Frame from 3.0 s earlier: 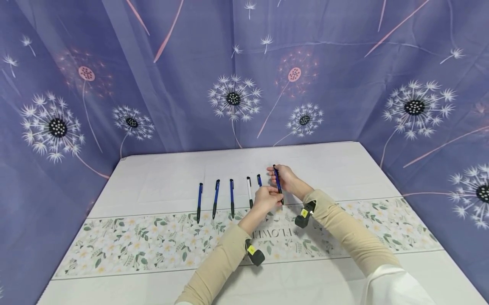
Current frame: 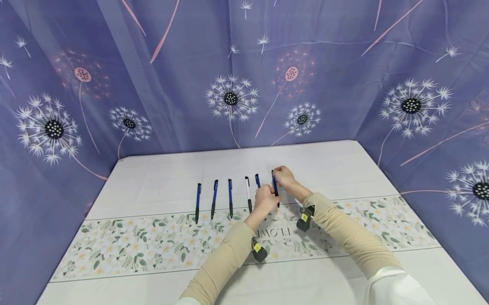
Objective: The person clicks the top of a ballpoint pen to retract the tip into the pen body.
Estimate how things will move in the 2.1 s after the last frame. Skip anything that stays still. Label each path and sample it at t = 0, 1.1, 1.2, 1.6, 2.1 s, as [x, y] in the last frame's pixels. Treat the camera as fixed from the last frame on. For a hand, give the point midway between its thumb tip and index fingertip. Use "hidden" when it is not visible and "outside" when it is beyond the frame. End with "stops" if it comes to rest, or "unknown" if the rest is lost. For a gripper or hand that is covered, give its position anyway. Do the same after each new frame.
left hand: [279, 196] [279, 191] [279, 190] [276, 185] [267, 183]

